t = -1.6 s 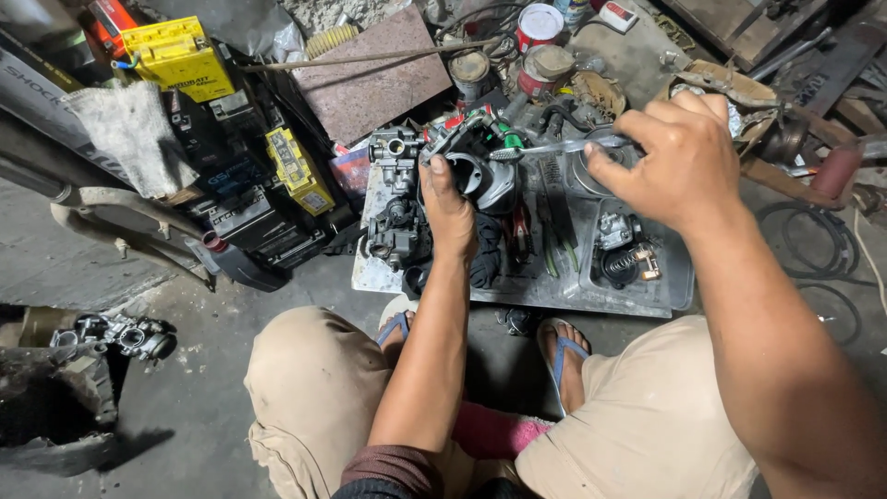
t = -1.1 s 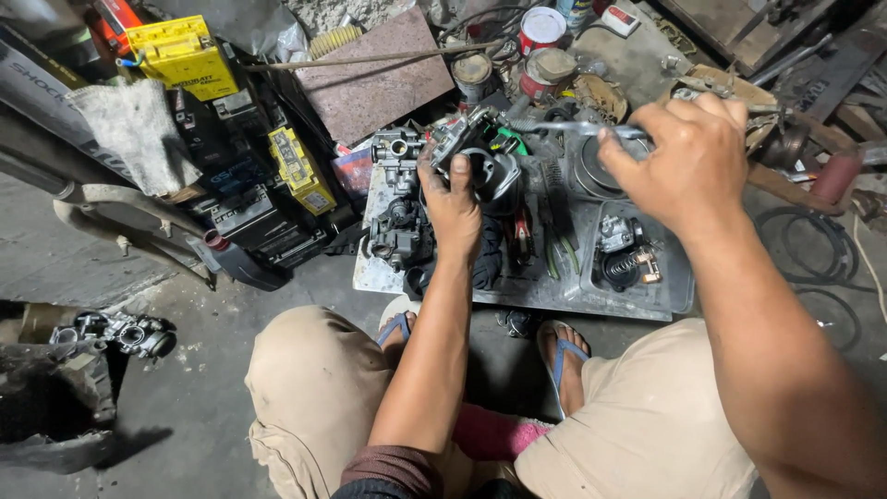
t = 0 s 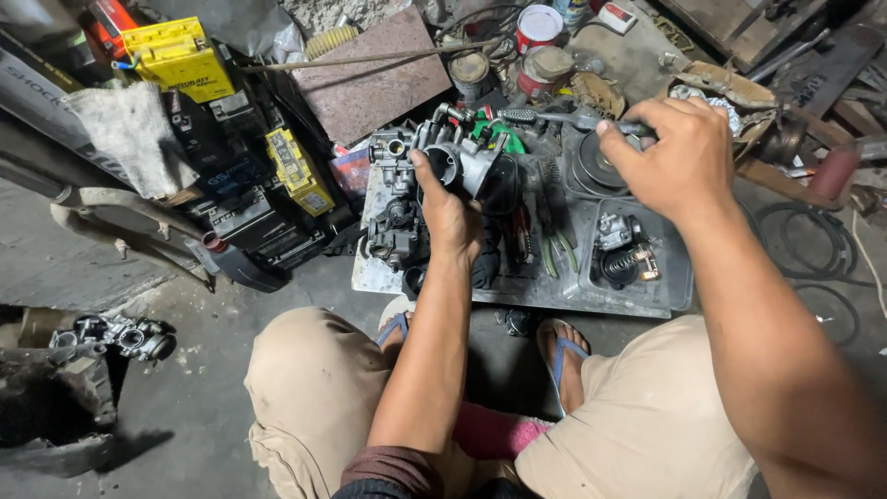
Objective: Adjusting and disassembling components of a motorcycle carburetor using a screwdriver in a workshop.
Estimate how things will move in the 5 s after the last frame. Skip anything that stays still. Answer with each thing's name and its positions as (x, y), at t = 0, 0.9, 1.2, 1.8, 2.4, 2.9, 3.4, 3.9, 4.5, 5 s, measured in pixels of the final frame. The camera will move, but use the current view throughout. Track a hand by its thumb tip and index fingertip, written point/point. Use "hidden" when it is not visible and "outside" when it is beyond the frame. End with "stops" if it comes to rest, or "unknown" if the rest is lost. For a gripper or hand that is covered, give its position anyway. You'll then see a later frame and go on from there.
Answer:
silver carburetor body: (463, 159) (465, 159) (472, 154) (473, 156) (474, 152) (487, 152) (508, 159) (514, 161) (511, 164) (498, 159)
gray and green toothbrush: (582, 121) (571, 123) (574, 118) (555, 138) (565, 128) (602, 118) (609, 112) (583, 117) stops
left hand: (414, 154)/(454, 143) (419, 150)/(467, 136) (423, 149)/(469, 134) (428, 137)/(467, 140) (436, 147)/(470, 151) (473, 154)/(471, 143) (530, 198)/(472, 140) (536, 197)/(476, 134) (534, 193)/(468, 141) (527, 185)/(456, 140)
right hand: (604, 128)/(625, 122) (592, 130)/(616, 123) (597, 128)/(622, 120) (576, 140)/(597, 136) (587, 129)/(611, 132) (610, 124)/(641, 111) (636, 117)/(663, 111) (605, 122)/(641, 106) (607, 125)/(643, 107) (613, 121)/(646, 111)

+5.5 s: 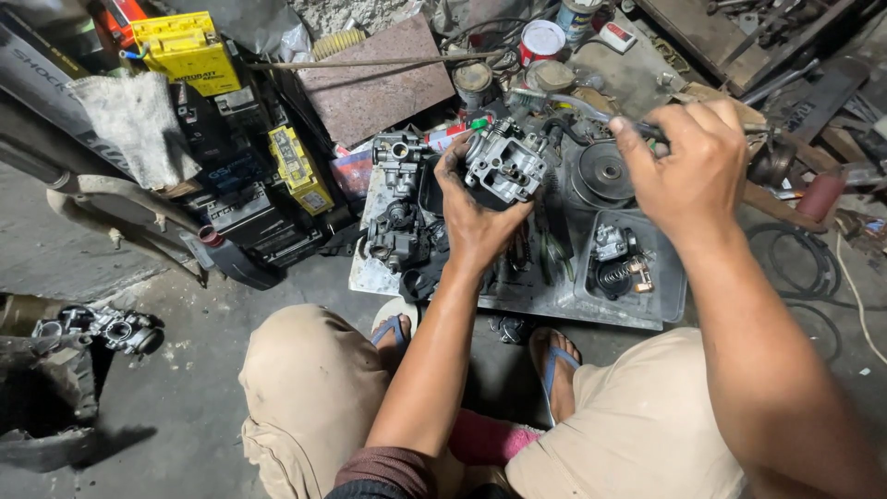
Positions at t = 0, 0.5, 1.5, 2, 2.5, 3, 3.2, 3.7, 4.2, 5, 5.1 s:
silver carburetor body: (506, 162) (509, 167) (521, 169) (507, 169) (504, 164) (512, 167) (517, 167) (519, 169) stops
gray and green toothbrush: (589, 112) (585, 132) (590, 125) (587, 134) (604, 108) (589, 123) (593, 120) (588, 128) (612, 119) (603, 129) (603, 129)
left hand: (533, 191)/(464, 146) (531, 194)/(467, 151) (547, 200)/(481, 147) (538, 194)/(471, 149) (537, 190)/(466, 146) (542, 195)/(475, 144) (549, 196)/(482, 145) (548, 199)/(481, 147) (538, 213)/(506, 155) (540, 204)/(502, 152) (539, 203)/(501, 151)
right hand: (616, 121)/(647, 128) (600, 138)/(634, 118) (605, 131)/(642, 125) (599, 141)/(636, 123) (624, 116)/(663, 110) (607, 129)/(641, 116) (615, 122)/(652, 113) (606, 134)/(644, 121) (635, 122)/(676, 118) (622, 132)/(662, 117) (624, 131)/(664, 116)

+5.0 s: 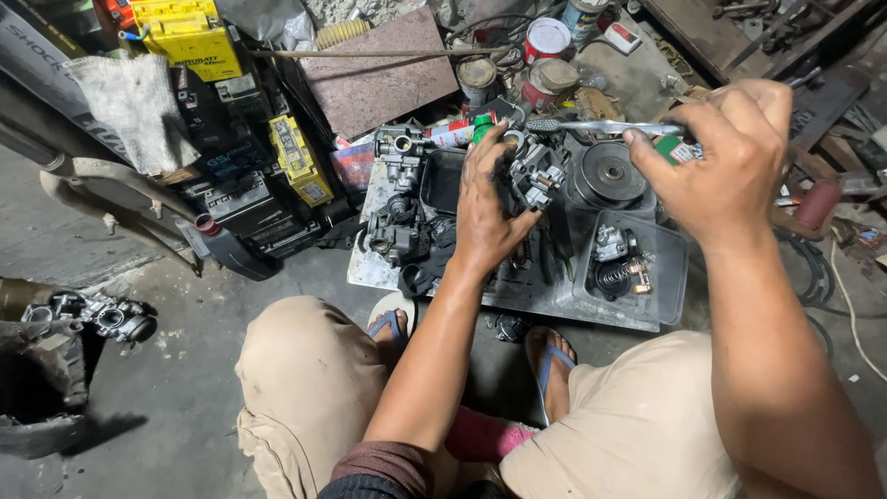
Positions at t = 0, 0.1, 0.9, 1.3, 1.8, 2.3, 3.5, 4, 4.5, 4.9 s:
left hand: (545, 202)/(509, 148) (544, 201)/(508, 147) (533, 193)/(486, 144) stops
right hand: (630, 131)/(671, 117) (632, 130)/(673, 117) (632, 129)/(677, 117) (630, 124)/(674, 114) (625, 131)/(662, 120) (634, 131)/(680, 115) (612, 136)/(656, 122) (615, 135)/(655, 124) (611, 135)/(659, 124) (626, 135)/(667, 124)

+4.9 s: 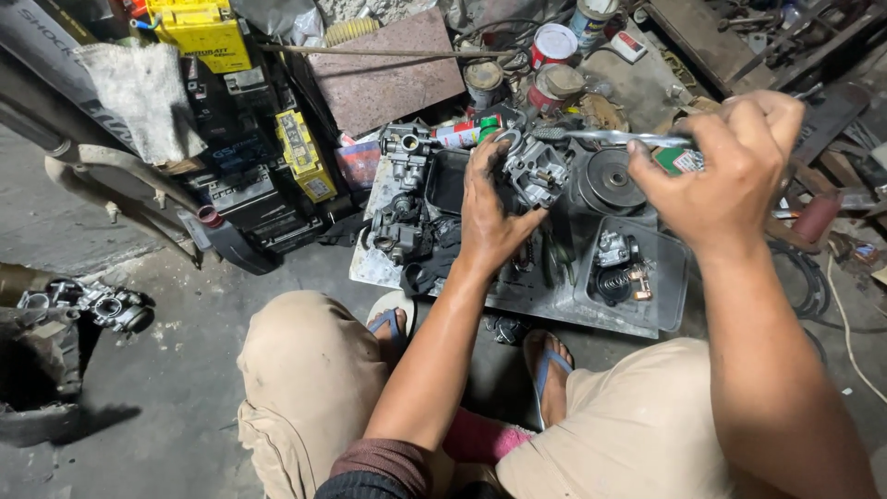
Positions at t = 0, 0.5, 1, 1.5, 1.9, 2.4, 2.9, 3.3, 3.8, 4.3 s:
silver carburetor body: (535, 169) (535, 170) (535, 169) (535, 169) (538, 174) (538, 173) (542, 176) (545, 177) (543, 171) (502, 163)
gray and green toothbrush: (614, 137) (615, 134) (605, 133) (603, 138) (612, 139) (618, 141) (611, 135) (635, 132) (646, 114) (566, 192)
left hand: (550, 204)/(499, 145) (552, 203)/(501, 146) (549, 203)/(502, 146) (549, 203)/(500, 144) (550, 207)/(503, 147) (553, 211)/(508, 148) (559, 213)/(510, 150) (559, 213)/(517, 156) (562, 217)/(507, 149) (498, 162)/(469, 155)
right hand: (637, 141)/(678, 132) (636, 139)/(677, 129) (625, 138)/(663, 130) (614, 145)/(658, 132) (635, 144)/(672, 129) (635, 146)/(680, 134) (626, 144)/(669, 126) (654, 136)/(697, 130) (665, 125)/(699, 120) (567, 207)/(573, 185)

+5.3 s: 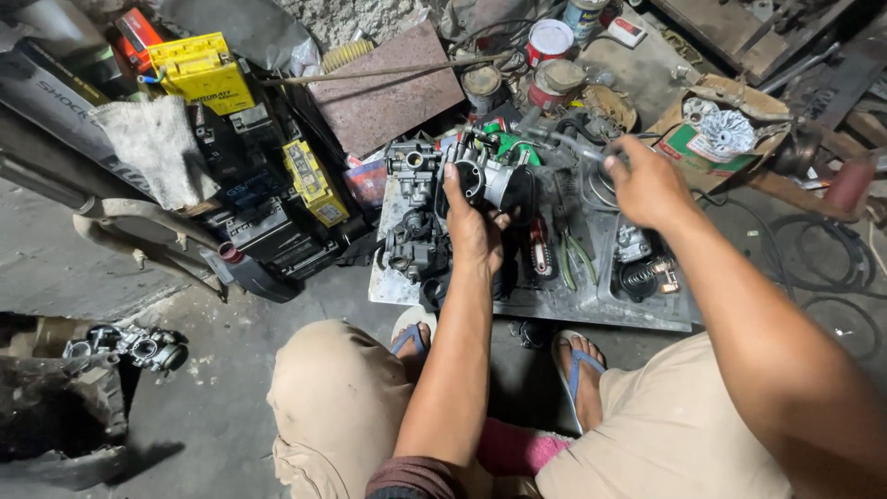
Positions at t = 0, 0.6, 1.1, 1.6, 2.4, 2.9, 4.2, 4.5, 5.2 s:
silver carburetor body: (488, 177) (497, 177) (499, 181) (511, 179) (521, 174) (530, 183) stops
gray and green toothbrush: (575, 144) (583, 141) (582, 141) (582, 142) (591, 139) (592, 148) (627, 140) stops
left hand: (447, 161)/(486, 173) (461, 155)/(497, 175) (451, 160)/(501, 180) (473, 163)/(526, 187) (509, 167)/(511, 188) (535, 181)/(509, 183) (549, 204)/(507, 169) (553, 209)/(504, 167) (561, 216)/(507, 163)
right hand: (611, 168)/(608, 156) (604, 157)/(620, 160) (603, 152)/(620, 151) (602, 155)/(618, 155) (611, 158)/(626, 160) (615, 158)/(620, 169) (639, 143)/(654, 135) (641, 143)/(658, 142) (650, 141)/(673, 133)

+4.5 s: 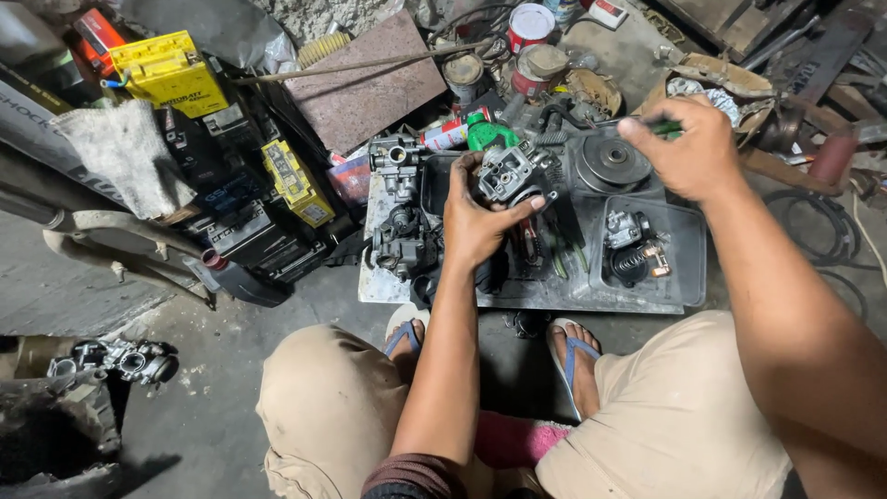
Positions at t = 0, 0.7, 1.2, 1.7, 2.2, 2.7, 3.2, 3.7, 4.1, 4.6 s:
right hand: (625, 129)/(642, 127) (634, 126)/(657, 117) (639, 128)/(661, 125) (632, 129)/(657, 120) (624, 135)/(648, 126) (633, 125)/(658, 118) (625, 130)/(651, 123) (633, 127)/(662, 115) (629, 130)/(661, 121) (640, 120)/(668, 116)

